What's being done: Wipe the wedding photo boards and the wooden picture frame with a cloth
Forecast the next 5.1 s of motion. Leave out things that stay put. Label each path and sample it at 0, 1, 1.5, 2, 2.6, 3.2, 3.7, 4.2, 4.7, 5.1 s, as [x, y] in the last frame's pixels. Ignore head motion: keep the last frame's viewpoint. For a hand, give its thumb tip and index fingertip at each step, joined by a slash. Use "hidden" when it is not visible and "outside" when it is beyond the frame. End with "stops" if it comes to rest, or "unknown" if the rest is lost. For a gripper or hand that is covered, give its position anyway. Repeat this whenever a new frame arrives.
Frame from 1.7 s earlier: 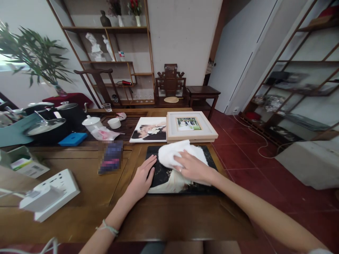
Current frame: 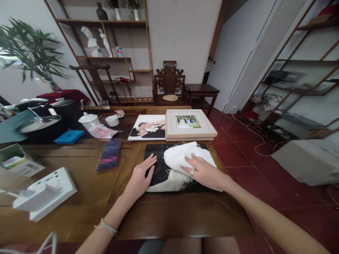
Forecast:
white fluffy cloth: [188, 158] [200, 150] [207, 178] [200, 152] [201, 184] [190, 153] [186, 160] [186, 176] [179, 151] [184, 169]
right hand: [182, 168]/[181, 167] [196, 152]/[195, 153] [209, 196]/[206, 196] [195, 155]/[196, 157] [205, 203]/[206, 205] [187, 165]/[185, 165] [181, 171]/[178, 170] [184, 198]/[177, 196] [170, 158]/[170, 157] [179, 188]/[172, 185]

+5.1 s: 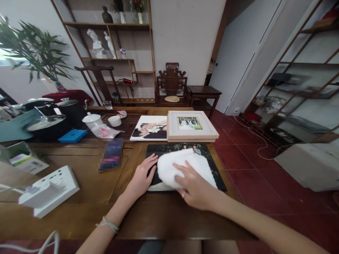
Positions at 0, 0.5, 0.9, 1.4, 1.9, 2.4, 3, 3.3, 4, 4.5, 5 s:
white fluffy cloth: [185, 170] [185, 156] [175, 181] [176, 152] [186, 152] [195, 185] [200, 155] [200, 186] [191, 175] [188, 148] [188, 185]
left hand: [156, 166]/[161, 161] [155, 165]/[159, 157] [149, 161]/[153, 153] [158, 168]/[161, 162] [158, 168]/[161, 162] [157, 168]/[158, 158] stops
right hand: [180, 189]/[173, 186] [177, 168]/[173, 167] [175, 207]/[169, 205] [164, 151]/[164, 154] [179, 154]/[178, 155] [198, 208]/[195, 208] [197, 168]/[196, 170] [203, 210]/[201, 211] [190, 199]/[185, 198] [179, 156]/[177, 155] [185, 213]/[176, 207]

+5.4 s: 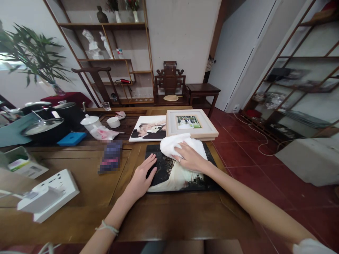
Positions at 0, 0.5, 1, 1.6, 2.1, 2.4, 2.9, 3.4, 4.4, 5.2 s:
white fluffy cloth: [183, 148] [186, 177] [179, 153] [182, 160] [180, 183] [191, 157] [168, 150] [203, 149] [200, 158] [197, 154]
left hand: [156, 167]/[159, 160] [154, 166]/[158, 159] [154, 167]/[158, 159] [154, 166]/[159, 158] [151, 164]/[154, 153] [158, 169]/[161, 161] [157, 169]/[161, 162] [156, 168]/[160, 159] [153, 166]/[156, 157] [154, 166]/[157, 157]
right hand: [174, 157]/[172, 156] [183, 201]/[178, 197] [170, 163]/[168, 162] [173, 170]/[171, 170] [177, 208]/[171, 204] [183, 159]/[181, 161] [157, 153]/[157, 154] [199, 155]/[198, 154] [200, 175]/[198, 176] [195, 167]/[193, 167]

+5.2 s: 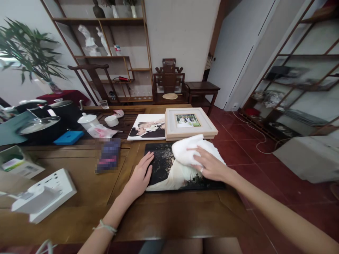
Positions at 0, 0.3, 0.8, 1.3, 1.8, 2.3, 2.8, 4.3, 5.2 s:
white fluffy cloth: [196, 152] [197, 185] [193, 148] [186, 168] [185, 174] [182, 149] [180, 181] [178, 149] [201, 151]
right hand: [193, 166]/[192, 166] [199, 211]/[196, 209] [187, 159]/[185, 158] [183, 187]/[180, 184] [178, 197]/[172, 194] [174, 160]/[171, 159] [173, 210]/[168, 205] [167, 154]/[166, 155] [195, 163]/[194, 163]

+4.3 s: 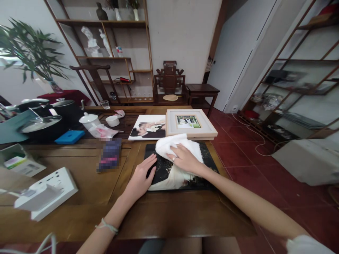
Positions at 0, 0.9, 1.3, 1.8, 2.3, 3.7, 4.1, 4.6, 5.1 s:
white fluffy cloth: [179, 149] [201, 151] [195, 174] [197, 154] [196, 158] [185, 183] [177, 147] [184, 178] [174, 164]
left hand: [156, 167]/[159, 160] [155, 166]/[156, 156] [154, 166]/[156, 156] [153, 165]/[156, 156] [153, 166]/[156, 156] [153, 165]/[155, 156] [153, 166]/[156, 156] [153, 165]/[156, 155] [147, 161]/[152, 152]
right hand: [167, 154]/[167, 155] [196, 164]/[194, 163] [197, 197]/[194, 197] [196, 171]/[195, 171] [195, 174]/[195, 174] [185, 211]/[178, 206] [168, 156]/[167, 155] [179, 200]/[175, 197] [165, 187]/[161, 184]

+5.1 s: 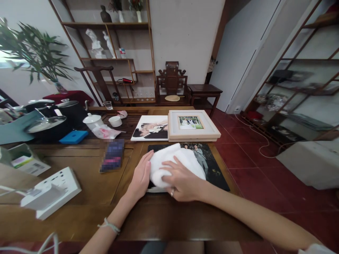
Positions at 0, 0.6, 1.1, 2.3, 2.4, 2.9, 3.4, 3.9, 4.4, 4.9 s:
white fluffy cloth: [176, 165] [177, 153] [202, 154] [284, 117] [311, 96] [241, 184] [278, 180] [216, 168] [209, 168] [214, 161]
dark wedding photo board with white back and stand: [186, 167] [186, 167] [186, 167] [243, 168] [234, 148] [184, 179] [171, 183] [176, 178] [174, 174] [174, 174]
left hand: [149, 162]/[155, 153] [156, 166]/[160, 159] [155, 164]/[152, 154] [156, 177]/[147, 165] [164, 181]/[157, 169] [145, 179]/[143, 172] [139, 172]/[137, 169] [150, 165]/[147, 163] [154, 167]/[146, 163] [152, 170]/[139, 165]
right hand: [168, 189]/[164, 186] [164, 150]/[164, 152] [193, 156]/[190, 153] [243, 177]/[245, 148] [272, 172]/[296, 151] [273, 167]/[240, 159] [291, 161]/[292, 148] [229, 183]/[229, 196] [206, 191]/[205, 194] [222, 173]/[223, 176]

